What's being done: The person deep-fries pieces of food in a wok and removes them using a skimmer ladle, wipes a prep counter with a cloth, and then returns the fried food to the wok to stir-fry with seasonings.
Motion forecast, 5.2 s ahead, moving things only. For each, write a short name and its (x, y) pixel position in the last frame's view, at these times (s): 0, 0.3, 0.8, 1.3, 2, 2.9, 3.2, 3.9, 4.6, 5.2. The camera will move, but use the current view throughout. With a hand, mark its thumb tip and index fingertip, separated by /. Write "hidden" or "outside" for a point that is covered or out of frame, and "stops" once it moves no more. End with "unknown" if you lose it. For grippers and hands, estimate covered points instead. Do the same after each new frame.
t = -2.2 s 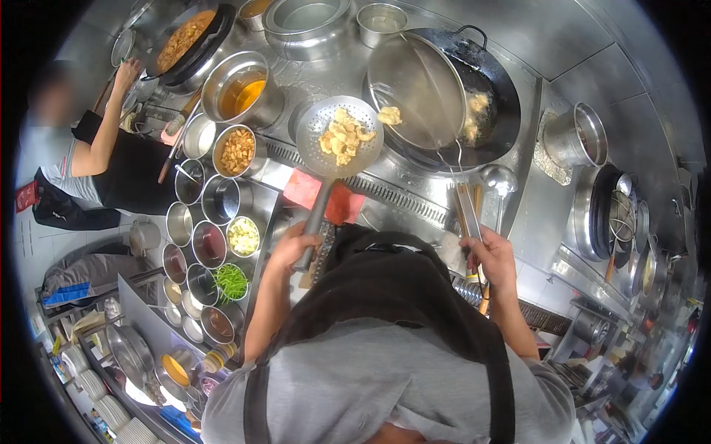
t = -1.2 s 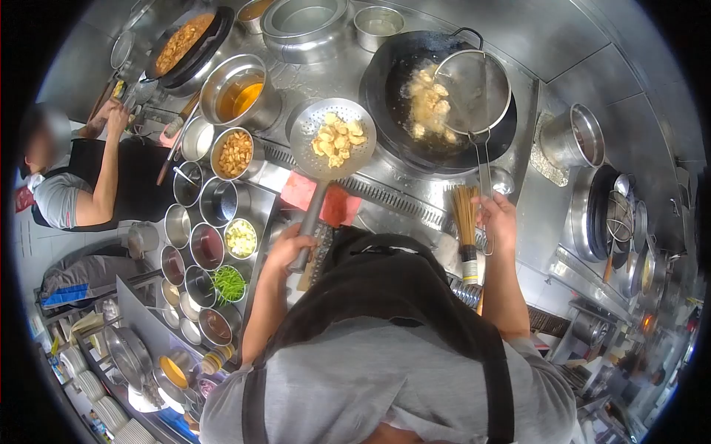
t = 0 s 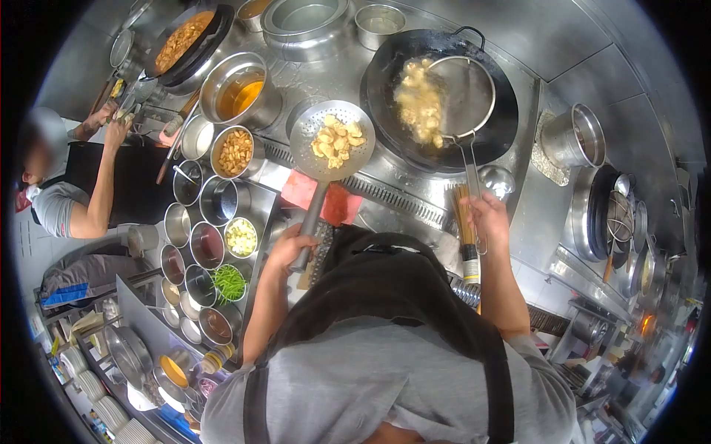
perforated steel skimmer: (331, 142) (334, 143) (332, 141) (333, 141) (333, 140) (333, 142) (332, 142) (332, 142) (329, 142) (302, 121)
wire mesh strainer: (459, 98) (440, 89) (443, 91) (448, 99) (436, 82) (438, 80) (432, 84) (430, 95) (477, 71) (516, 93)
left hand: (315, 238)/(314, 234) (315, 238)/(316, 235) (316, 237)/(316, 233) (315, 237)/(314, 233) (314, 235)/(314, 231) (315, 237)/(315, 233) (315, 237)/(317, 233) (315, 236)/(317, 232) (314, 239)/(313, 233) (291, 202)/(293, 199)
right hand: (473, 195)/(469, 191) (468, 193)/(463, 188) (474, 204)/(469, 197) (482, 215)/(476, 207) (471, 208)/(466, 208) (475, 208)/(470, 203) (471, 204)/(466, 202) (473, 225)/(468, 223) (500, 214)/(497, 202) (520, 207)/(517, 201)

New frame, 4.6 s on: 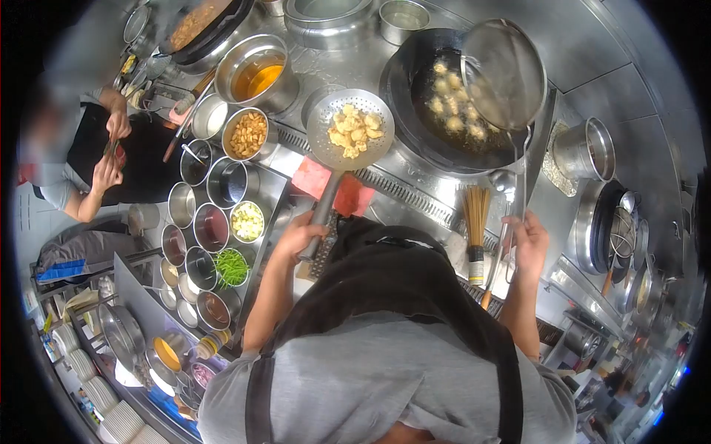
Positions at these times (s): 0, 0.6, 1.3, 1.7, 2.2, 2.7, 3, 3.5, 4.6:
perforated steel skimmer: (350, 131) (322, 108) stops
wire mesh strainer: (503, 75) (538, 101) (484, 95) (465, 87) (457, 82) (523, 101) (481, 76) (513, 76) (462, 86)
left hand: (326, 227)/(325, 221) (304, 189)/(305, 186) (500, 403)/(518, 396) (420, 317)/(438, 316) (374, 232)/(384, 223) (382, 230)/(391, 217) (387, 235)/(393, 223) (370, 232)/(376, 219) (377, 232)/(383, 222)
right hand: (514, 217)/(512, 206) (533, 213)/(530, 207) (488, 185)/(484, 183) (478, 185)/(473, 184) (491, 200)/(488, 192) (515, 197)/(509, 194) (492, 168)/(487, 163) (519, 195)/(514, 184) (479, 189)/(475, 183)

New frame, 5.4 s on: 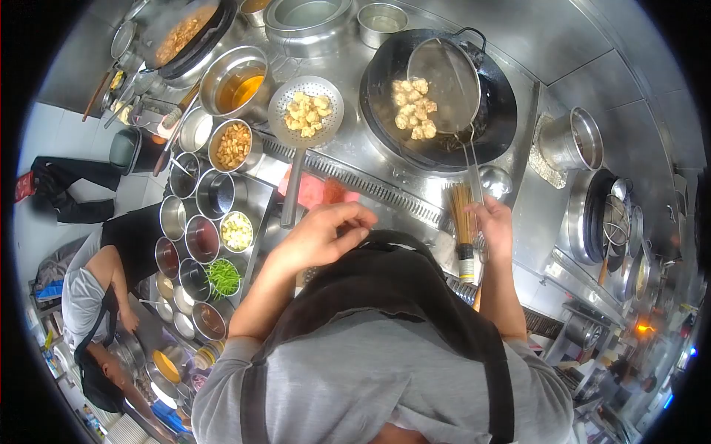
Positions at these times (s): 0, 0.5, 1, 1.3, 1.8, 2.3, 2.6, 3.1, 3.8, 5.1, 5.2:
wire mesh strainer: (443, 87) (507, 96) (536, 58) (525, 120) (550, 140) (551, 139) (549, 142) (549, 143) (553, 138) (452, 89) (447, 89)
left hand: (364, 230)/(369, 220) (313, 200)/(311, 186) (277, 212)/(276, 190) (272, 178)/(266, 167) (305, 113)/(302, 106) (284, 124)/(276, 126) (296, 113)/(285, 111) (287, 98)/(281, 96) (315, 123)/(312, 116) (307, 281)/(304, 296) (310, 302)/(315, 313)
right hand: (477, 203)/(470, 199) (501, 198)/(497, 195) (526, 172)/(521, 168) (524, 188)/(522, 190) (531, 218)/(527, 217) (533, 213)/(529, 213) (534, 217)/(530, 218) (533, 220)/(529, 222) (533, 218)/(529, 218) (432, 187)/(442, 170) (396, 189)/(394, 173)

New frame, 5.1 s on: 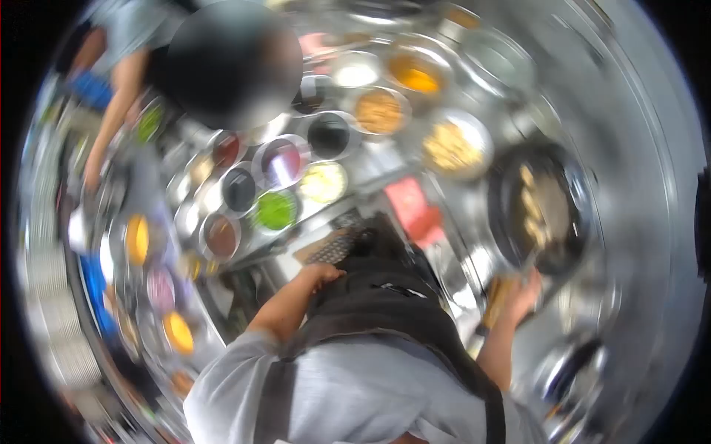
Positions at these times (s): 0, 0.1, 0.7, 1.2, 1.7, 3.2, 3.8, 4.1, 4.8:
wire mesh strainer: (550, 205) (548, 206) hidden hidden hidden (546, 208) (546, 208) (546, 208) (562, 214)
pale strip of food: hidden hidden hidden hidden hidden (182, 393) (237, 382) (321, 315) hidden
left hand: (346, 271)/(328, 281) (334, 291)/(328, 302) (278, 370)/(270, 360) (219, 434)/(214, 426) (172, 392)/(171, 388) (181, 397)/(178, 393) (234, 388)/(229, 380) (317, 319)/(313, 306) (522, 241)/(530, 226)
right hand: (520, 272)/(532, 265) (499, 256)/(507, 244) (375, 317)/(379, 313) (344, 321)/(345, 318) (349, 308)/(352, 305) (296, 308)/(296, 302) (373, 325)/(373, 318) (456, 326)/(457, 318) (536, 330)/(552, 316)

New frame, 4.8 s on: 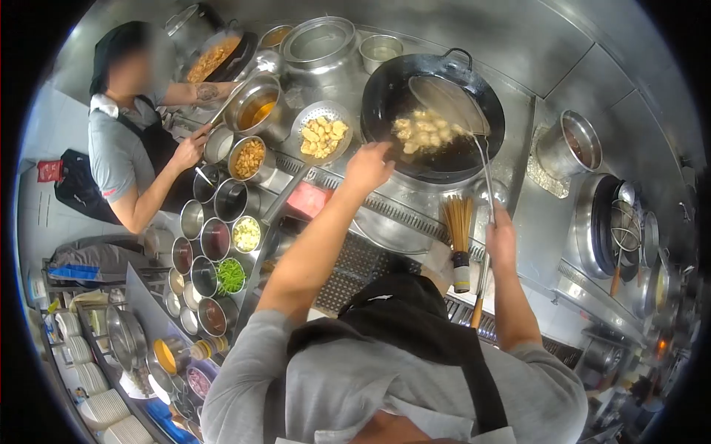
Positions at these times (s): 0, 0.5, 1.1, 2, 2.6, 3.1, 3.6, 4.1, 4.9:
wire mesh strainer: (449, 105) (405, 127) (423, 107) (416, 92) (406, 93) (421, 99) (425, 108) (444, 112) hidden
left hand: (391, 160)/(389, 142) (304, 328)/(299, 323) (302, 339)/(297, 332) (315, 324)/(314, 320) (317, 330)/(315, 332) (316, 336)/(314, 336) (318, 335)/(320, 332) (317, 332)/(317, 333) (331, 383)/(329, 374)
right hand: (493, 221)/(497, 196) (484, 244)/(479, 223) (469, 218)/(473, 202) (456, 198)/(460, 184) (441, 201)/(441, 183) (454, 221)/(456, 202) (451, 221)/(453, 205) (452, 206)/(459, 195) (390, 264)/(393, 269)

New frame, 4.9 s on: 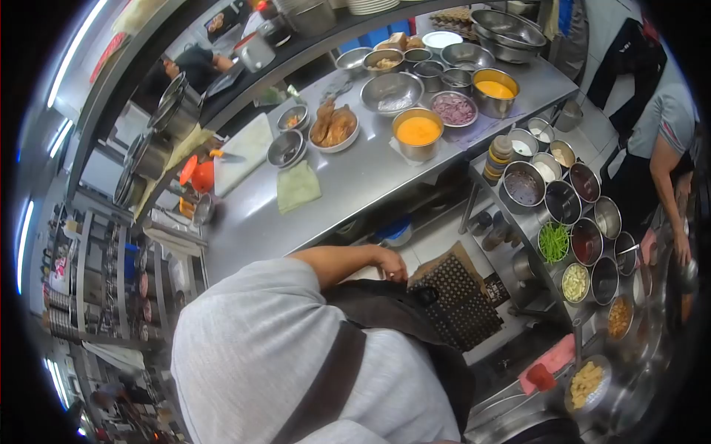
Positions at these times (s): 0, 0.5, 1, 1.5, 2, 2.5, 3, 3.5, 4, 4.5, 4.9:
left hand: (399, 280)/(406, 277) (375, 261)/(376, 258) (374, 245)/(378, 238) (309, 189)/(296, 183) (312, 190)/(301, 186) (465, 267)/(480, 260) (464, 308)/(477, 301) (441, 298)/(442, 293) (487, 335)/(486, 332) (470, 320)/(473, 315) (494, 294)/(494, 286)
right hand: (455, 371)/(449, 370) (433, 370)/(429, 371) (432, 377)/(432, 380) (493, 348)/(491, 350) (465, 313)/(463, 325) (461, 362)/(457, 370) (401, 421)/(392, 420) outside outside outside outside

